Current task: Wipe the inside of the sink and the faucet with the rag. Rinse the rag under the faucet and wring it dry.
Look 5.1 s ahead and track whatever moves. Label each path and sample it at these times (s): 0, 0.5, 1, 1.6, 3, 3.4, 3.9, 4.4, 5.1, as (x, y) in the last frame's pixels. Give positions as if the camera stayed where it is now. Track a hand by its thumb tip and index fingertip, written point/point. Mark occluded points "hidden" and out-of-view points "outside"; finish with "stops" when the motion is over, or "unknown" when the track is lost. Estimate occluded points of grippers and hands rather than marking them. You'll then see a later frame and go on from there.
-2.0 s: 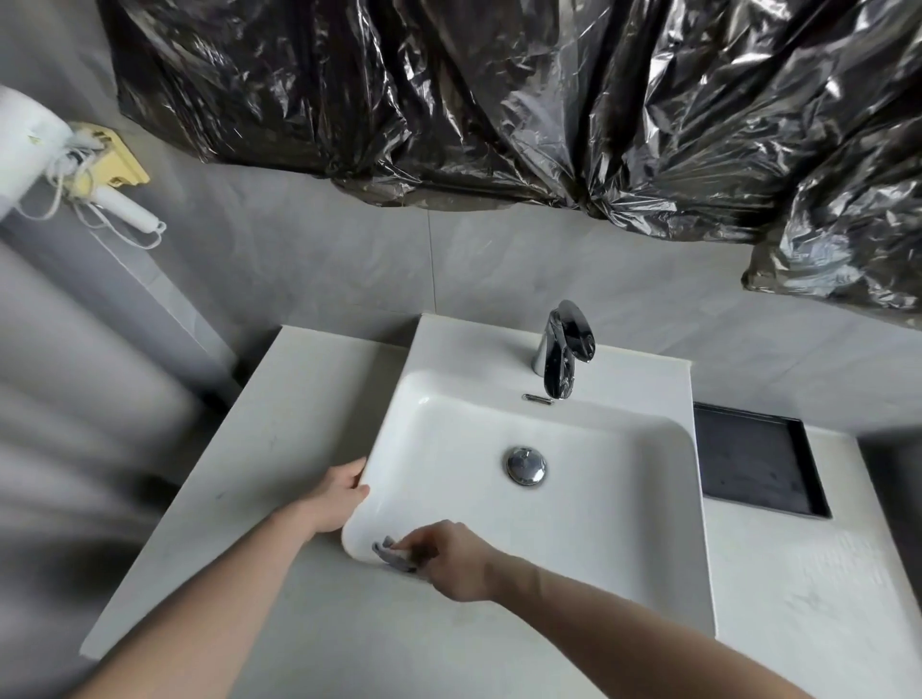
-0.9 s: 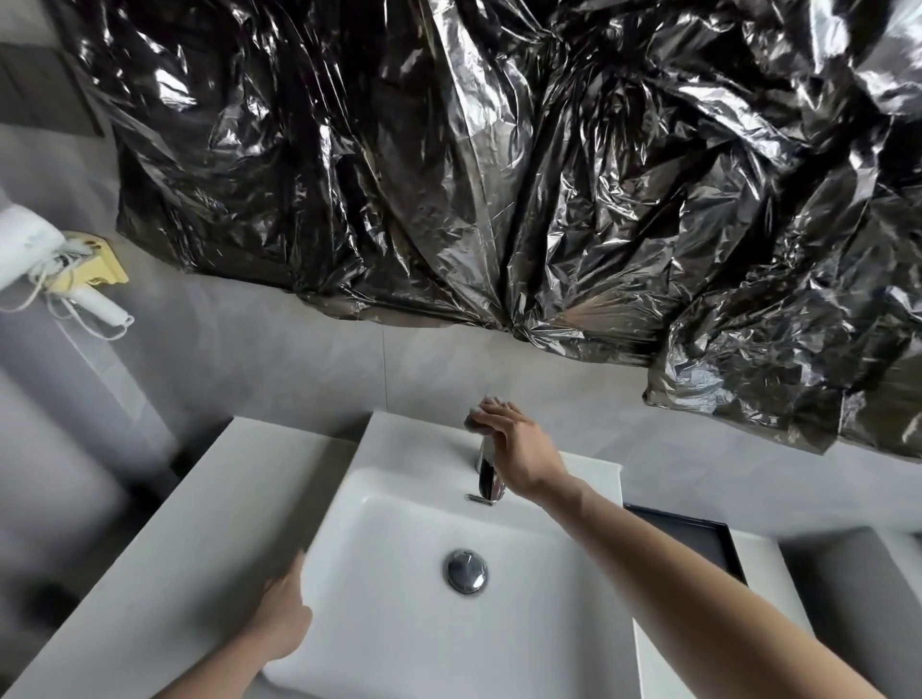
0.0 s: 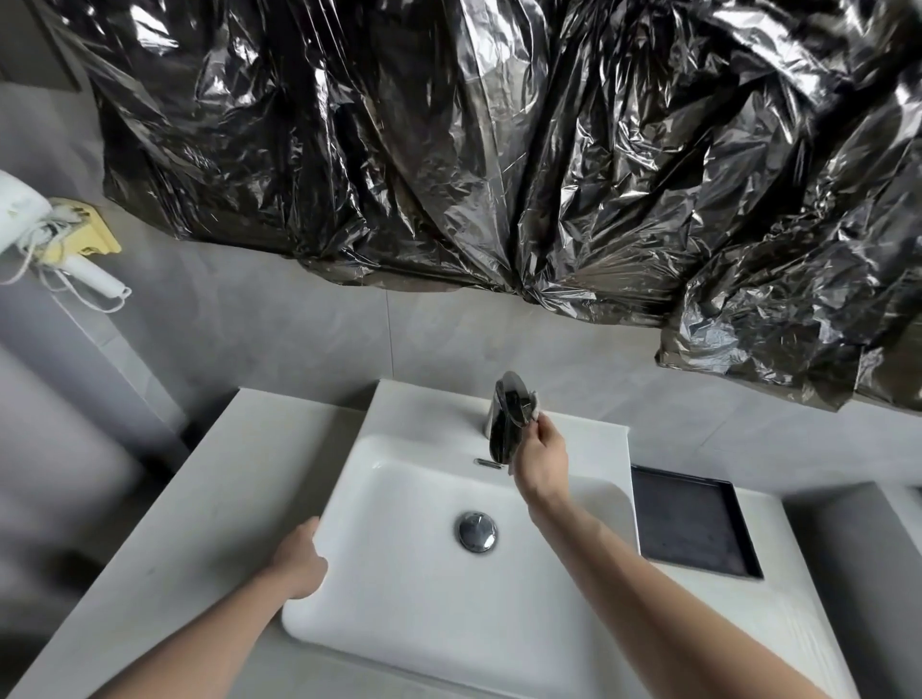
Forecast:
gray rag: (523, 418) (484, 455) (507, 474) (519, 497) (576, 528) (557, 532) (522, 534) (497, 555) (496, 574)
left hand: (306, 563)/(313, 531) (302, 562)/(308, 526) (305, 562)/(326, 537) (356, 516)/(360, 464) (518, 406)/(521, 399) (519, 530)/(511, 516) (481, 523)/(491, 541) (429, 514)/(431, 540) (472, 525)/(472, 537)
right hand: (529, 414)/(506, 420) (501, 456)/(478, 430) (530, 436)/(505, 450) (539, 505)/(507, 494) (580, 501)/(565, 515) (571, 492)/(573, 530) (557, 529)/(550, 559) (559, 542)/(546, 541) (509, 529)/(519, 546)

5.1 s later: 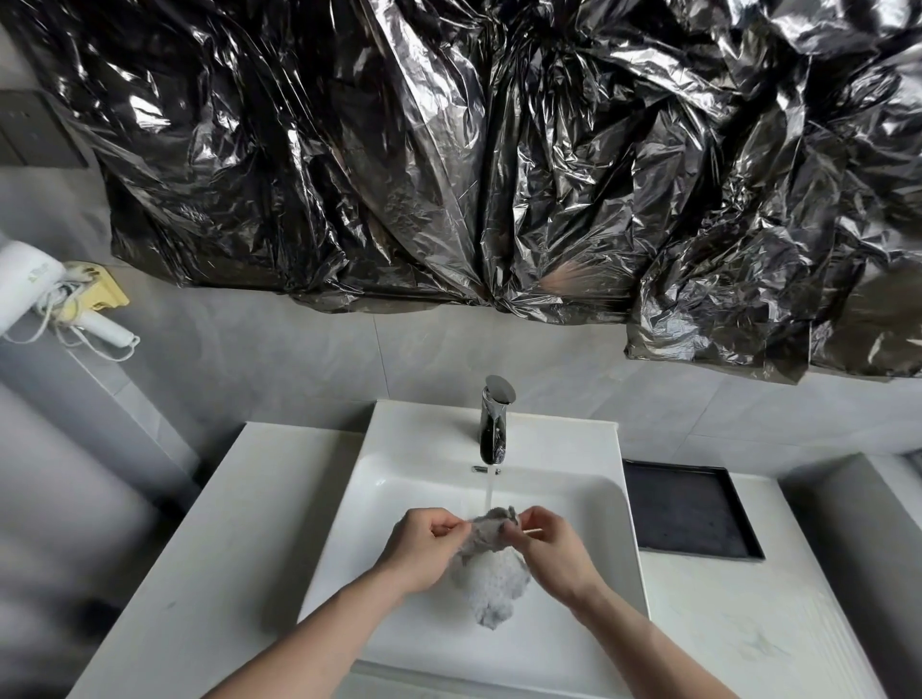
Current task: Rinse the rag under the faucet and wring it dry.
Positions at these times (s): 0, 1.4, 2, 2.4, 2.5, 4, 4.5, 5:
gray rag: (493, 568) (534, 505) (512, 523) (477, 524) (468, 520) (479, 500) (474, 492) (511, 491)
left hand: (468, 524)/(469, 536) (520, 522)/(509, 523) (499, 484)/(492, 488) (483, 460)/(485, 473) (470, 457)/(477, 465) (478, 469)/(470, 490) (473, 483)/(458, 493) (477, 501)/(468, 474)
right hand: (502, 524)/(513, 540) (517, 459)/(508, 463) (538, 480)/(546, 497) (483, 519)/(487, 504) (468, 512)/(473, 517) (492, 507)/(496, 490) (496, 486)/(494, 492) (516, 470)/(513, 484)

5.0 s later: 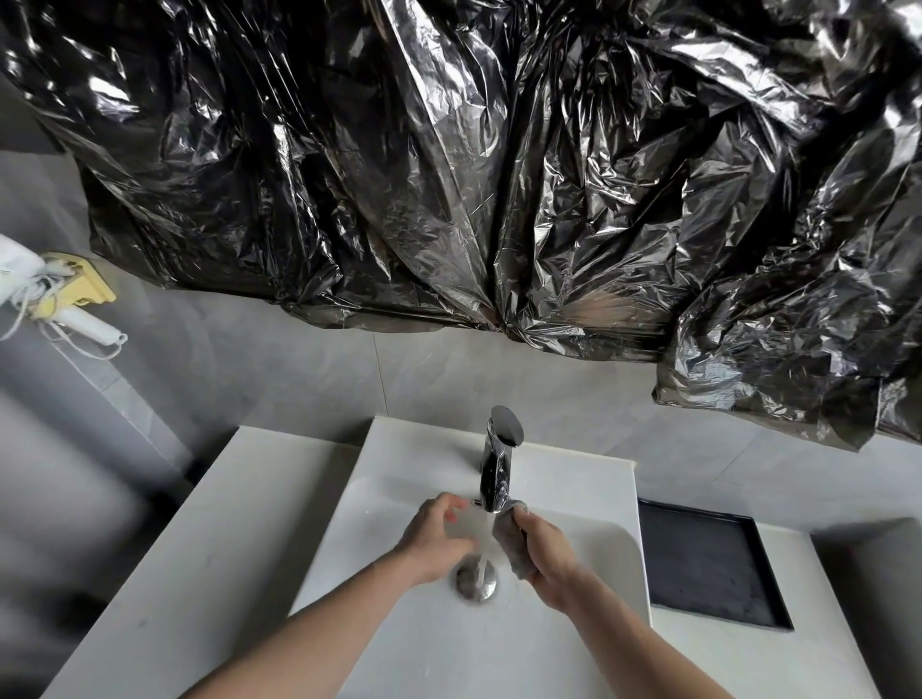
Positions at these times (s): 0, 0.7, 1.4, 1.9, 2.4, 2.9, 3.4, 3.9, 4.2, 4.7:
gray rag: (511, 539) (473, 551) (501, 550) (493, 559) (472, 545) (492, 543) (482, 560) (500, 572) (522, 582) (516, 591)
chrome faucet lever: (506, 427) (506, 427) (506, 427) (506, 427) (506, 427) (506, 427) (506, 427) (507, 434) (508, 446) (508, 446)
left hand: (473, 547)/(466, 512) (467, 505)/(477, 523) (477, 539)/(480, 524) (494, 510)/(489, 535) (465, 529)/(465, 535) (494, 528)/(482, 537) (448, 488)/(469, 474) (491, 491)/(530, 456) (487, 578)/(500, 532) (474, 558)/(466, 570)
right hand: (519, 514)/(514, 532) (494, 526)/(485, 532) (506, 519)/(518, 557) (515, 519)/(486, 549) (469, 518)/(457, 546) (509, 517)/(485, 547) (488, 519)/(467, 544) (517, 528)/(487, 554) (539, 549)/(503, 574) (548, 569)/(570, 600)

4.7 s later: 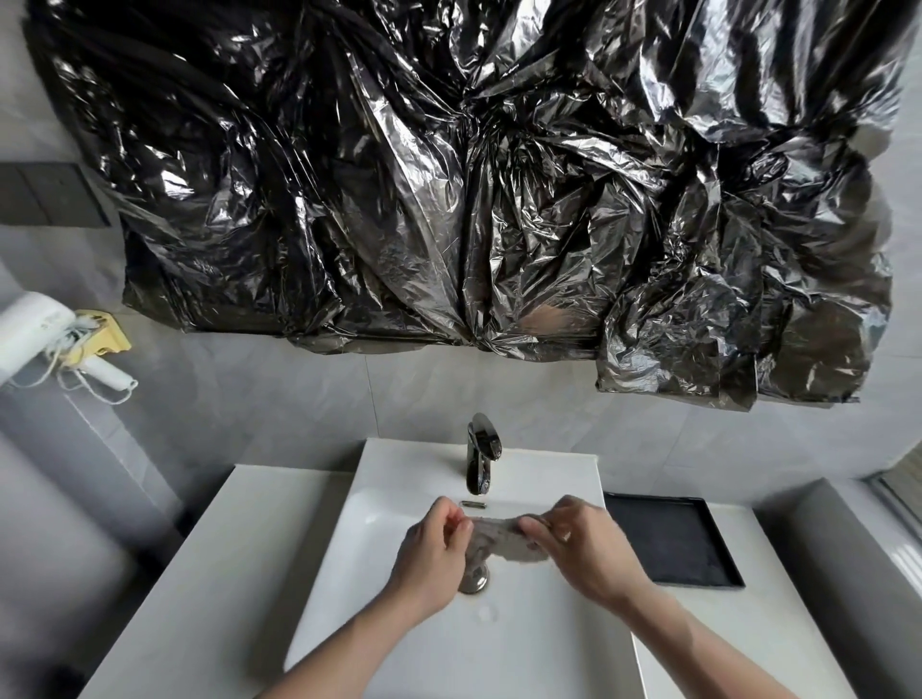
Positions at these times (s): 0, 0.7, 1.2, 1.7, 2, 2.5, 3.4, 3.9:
gray rag: (501, 540) (514, 541) (518, 503) (504, 508) (496, 534) (492, 532) (491, 545) (484, 532)
left hand: (466, 521)/(460, 531) (510, 541)/(507, 510) (502, 494)/(502, 476) (473, 502)/(477, 459) (475, 563)/(507, 501) (481, 536)/(483, 561) (476, 567)/(487, 539) (473, 558)/(468, 562)
right hand: (524, 514)/(545, 544) (494, 478)/(512, 510) (494, 551)/(495, 490) (502, 535)/(502, 531) (484, 576)/(514, 562) (524, 544)/(502, 549) (474, 594)/(490, 578) (519, 548)/(499, 554)

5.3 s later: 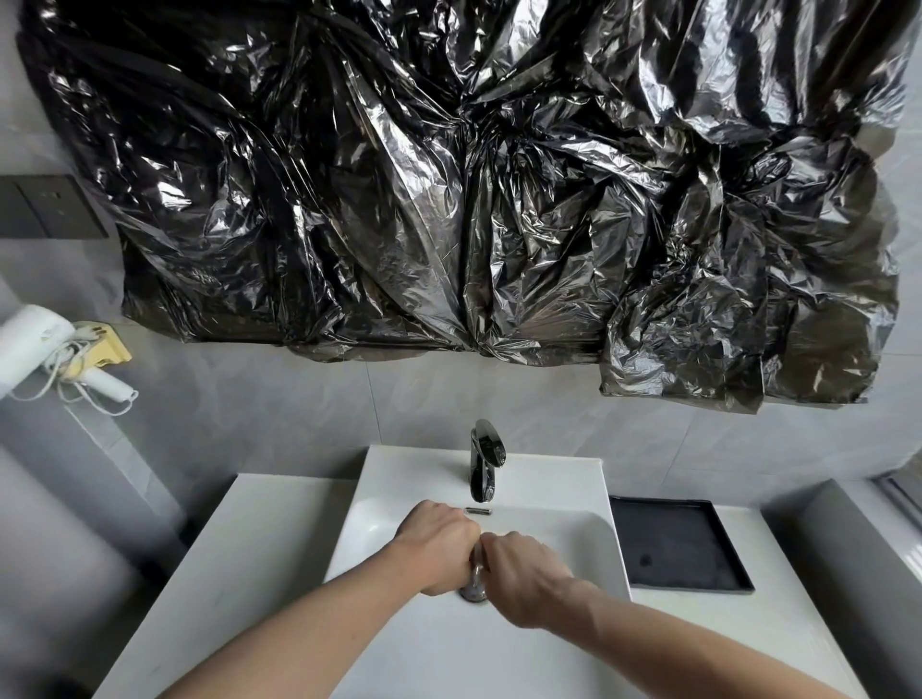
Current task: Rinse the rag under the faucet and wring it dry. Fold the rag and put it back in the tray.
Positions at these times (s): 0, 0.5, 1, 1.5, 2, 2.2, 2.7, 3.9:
gray rag: (478, 555) (504, 545) (504, 544) (507, 604) (503, 678) outside outside outside
left hand: (460, 548)/(458, 555) (503, 585)/(496, 582) (510, 583)/(501, 571) (477, 602)/(483, 592) (438, 677)/(439, 681) outside outside outside
right hand: (490, 561)/(489, 564) (504, 537)/(511, 547) (508, 542)/(519, 549) (509, 627)/(526, 634) (570, 654)/outside (557, 672)/(543, 668) outside outside

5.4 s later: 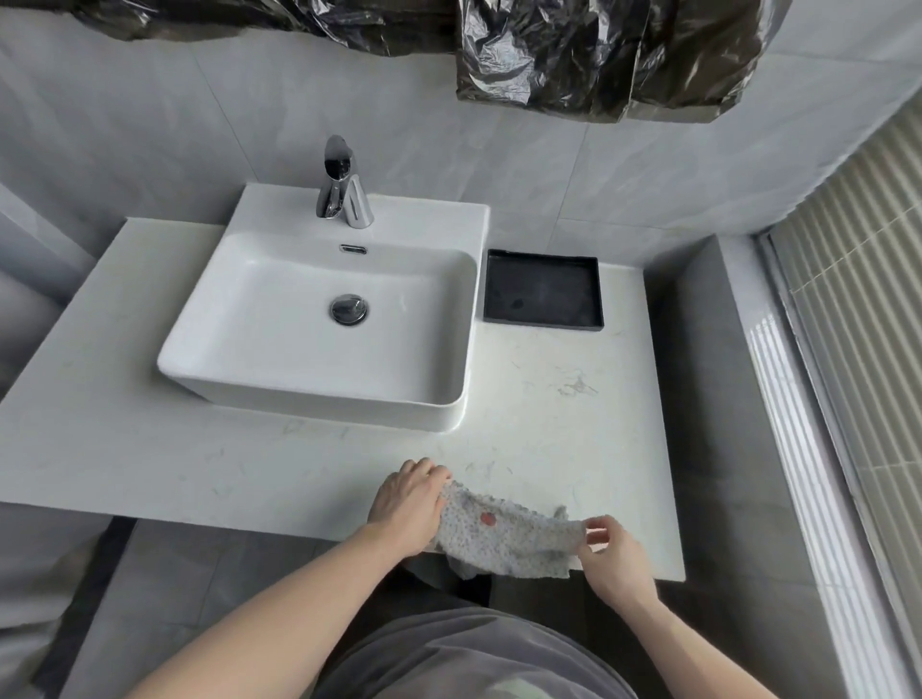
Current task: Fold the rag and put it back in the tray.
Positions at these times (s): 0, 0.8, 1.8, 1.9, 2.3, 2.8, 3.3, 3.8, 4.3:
gray rag: (507, 535) (499, 524) (455, 513) (456, 506) (508, 499) (552, 394) (572, 310) (548, 299) (546, 278)
left hand: (438, 493)/(448, 477) (433, 559)/(467, 526) (419, 530)/(432, 505) (422, 524)/(435, 498) (480, 489)/(497, 441) (530, 382)/(518, 379) (543, 319)/(554, 299) (537, 282)/(532, 284) (529, 278)/(527, 256)
right hand: (579, 536)/(586, 529) (557, 533)/(562, 528) (478, 511)/(489, 520) (481, 504)/(494, 512) (520, 467)/(521, 474) (580, 394)/(571, 389) (583, 301)/(592, 293) (571, 298)/(570, 296) (563, 290)/(566, 275)

